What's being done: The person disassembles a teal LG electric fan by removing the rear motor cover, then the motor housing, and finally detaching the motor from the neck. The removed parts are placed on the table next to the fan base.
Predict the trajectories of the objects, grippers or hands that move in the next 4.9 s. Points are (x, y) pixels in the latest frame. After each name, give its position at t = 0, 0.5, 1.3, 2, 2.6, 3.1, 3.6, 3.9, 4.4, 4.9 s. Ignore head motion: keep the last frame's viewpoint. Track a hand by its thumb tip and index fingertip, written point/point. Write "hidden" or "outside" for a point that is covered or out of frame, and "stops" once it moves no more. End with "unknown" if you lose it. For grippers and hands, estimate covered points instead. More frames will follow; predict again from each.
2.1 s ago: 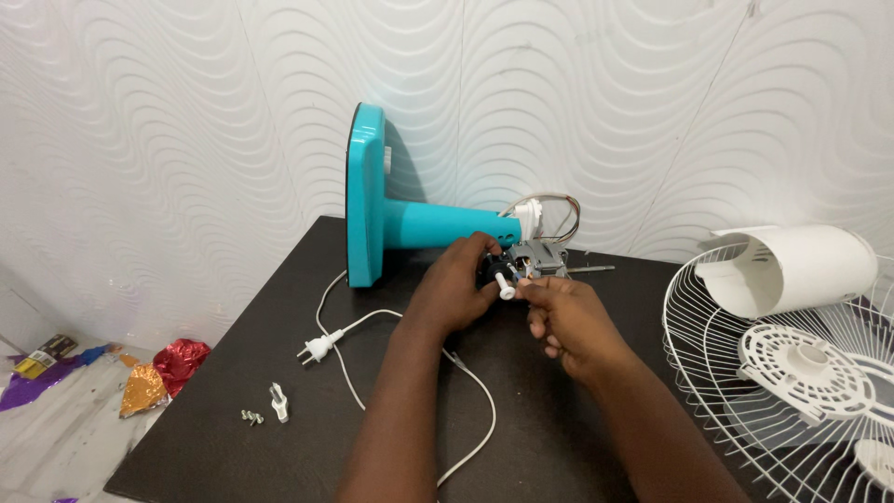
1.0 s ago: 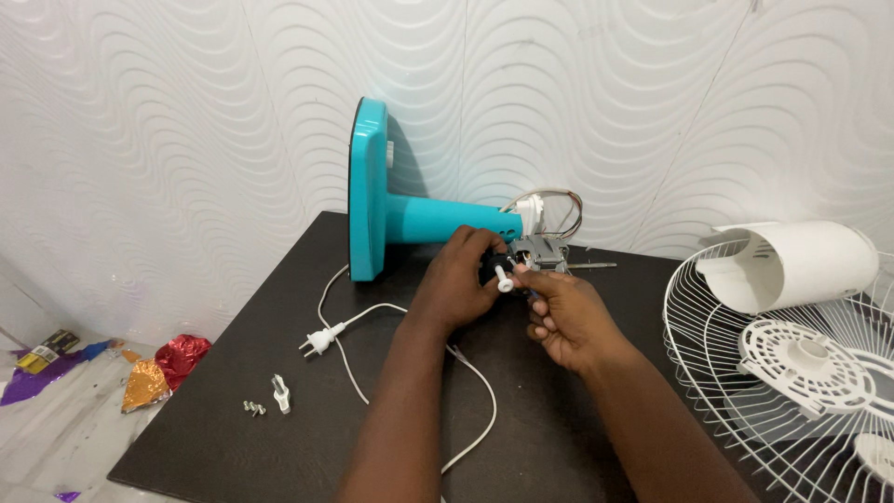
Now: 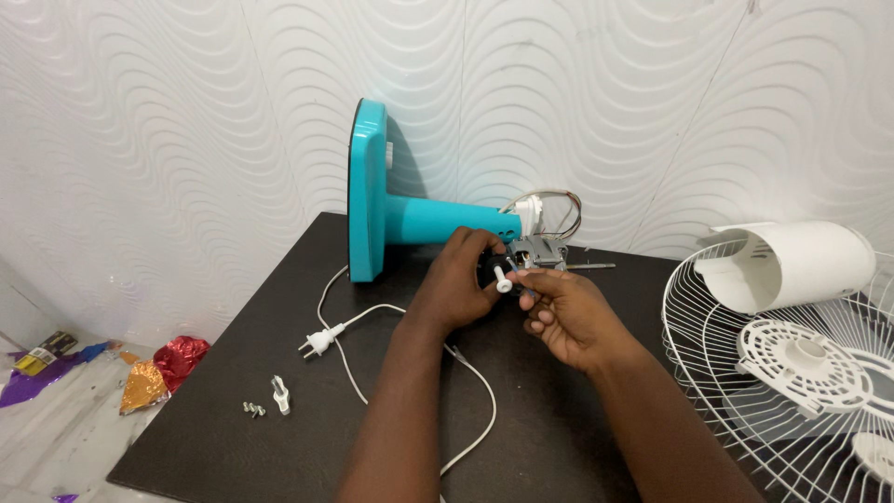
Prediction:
small blue screwdriver: (522, 286) (523, 289) hidden hidden (530, 270) (536, 271) (541, 278) stops
right hand: (524, 273)/(513, 278) (524, 272)/(516, 277) (524, 282)/(525, 273) (529, 283)/(518, 265) (535, 276)/(531, 267) (529, 275)/(537, 265) (528, 274)/(533, 266) (525, 274)/(531, 265) (530, 287)/(520, 276) (533, 275)/(536, 263)

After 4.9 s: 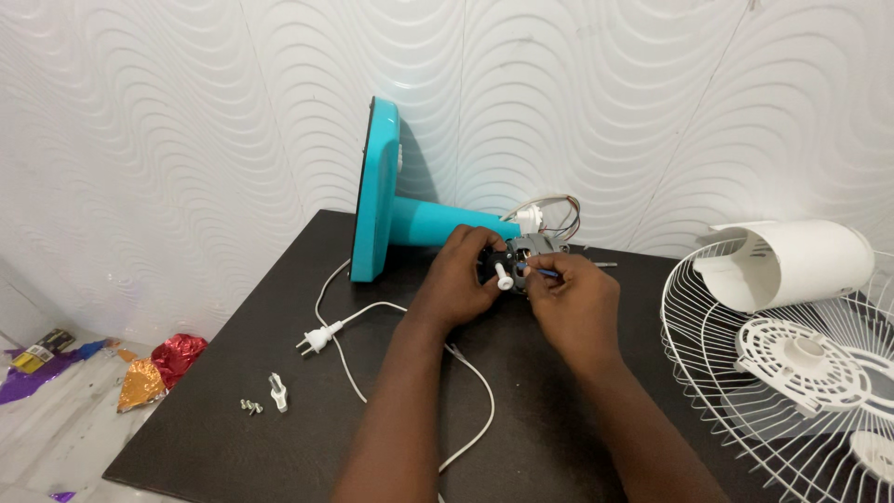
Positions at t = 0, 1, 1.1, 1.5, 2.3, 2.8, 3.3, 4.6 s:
left hand: (503, 278)/(498, 245) (504, 277)/(498, 245) (503, 277)/(497, 244) (502, 276)/(499, 243) (504, 275)/(499, 245) (505, 278)/(500, 243) (493, 293)/(490, 240) (493, 289)/(479, 255)
right hand: (532, 273)/(536, 260) (521, 275)/(525, 267) (519, 278)/(525, 268) (517, 279)/(523, 270) (516, 281)/(515, 259) (527, 273)/(532, 257) (526, 270)/(530, 263) (531, 274)/(537, 266)

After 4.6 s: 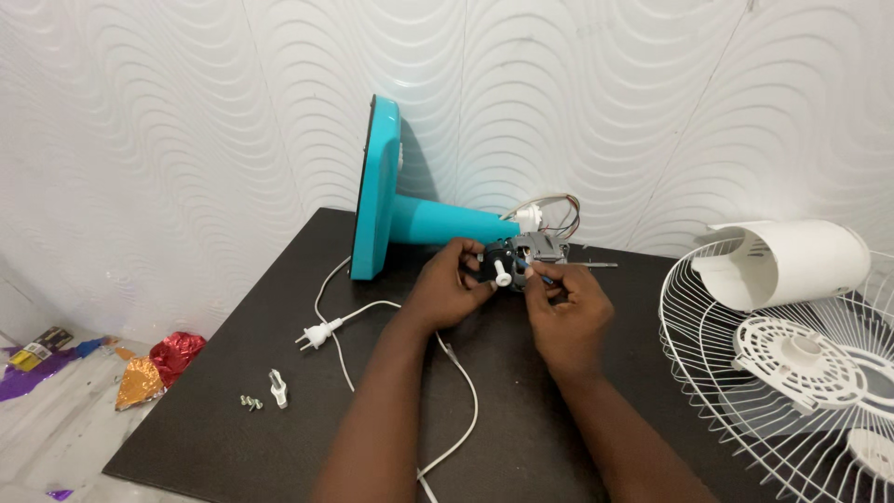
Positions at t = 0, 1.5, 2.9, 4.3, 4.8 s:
small blue screwdriver: (542, 278) (532, 282) (537, 279) (519, 276) (516, 274)
left hand: (492, 290)/(479, 256) (509, 287)/(505, 245) (499, 276)/(492, 248) stops
right hand: (530, 275)/(536, 267) (516, 274)/(530, 272) (528, 276)/(534, 269) (519, 286)/(524, 271) (514, 291)/(517, 279)

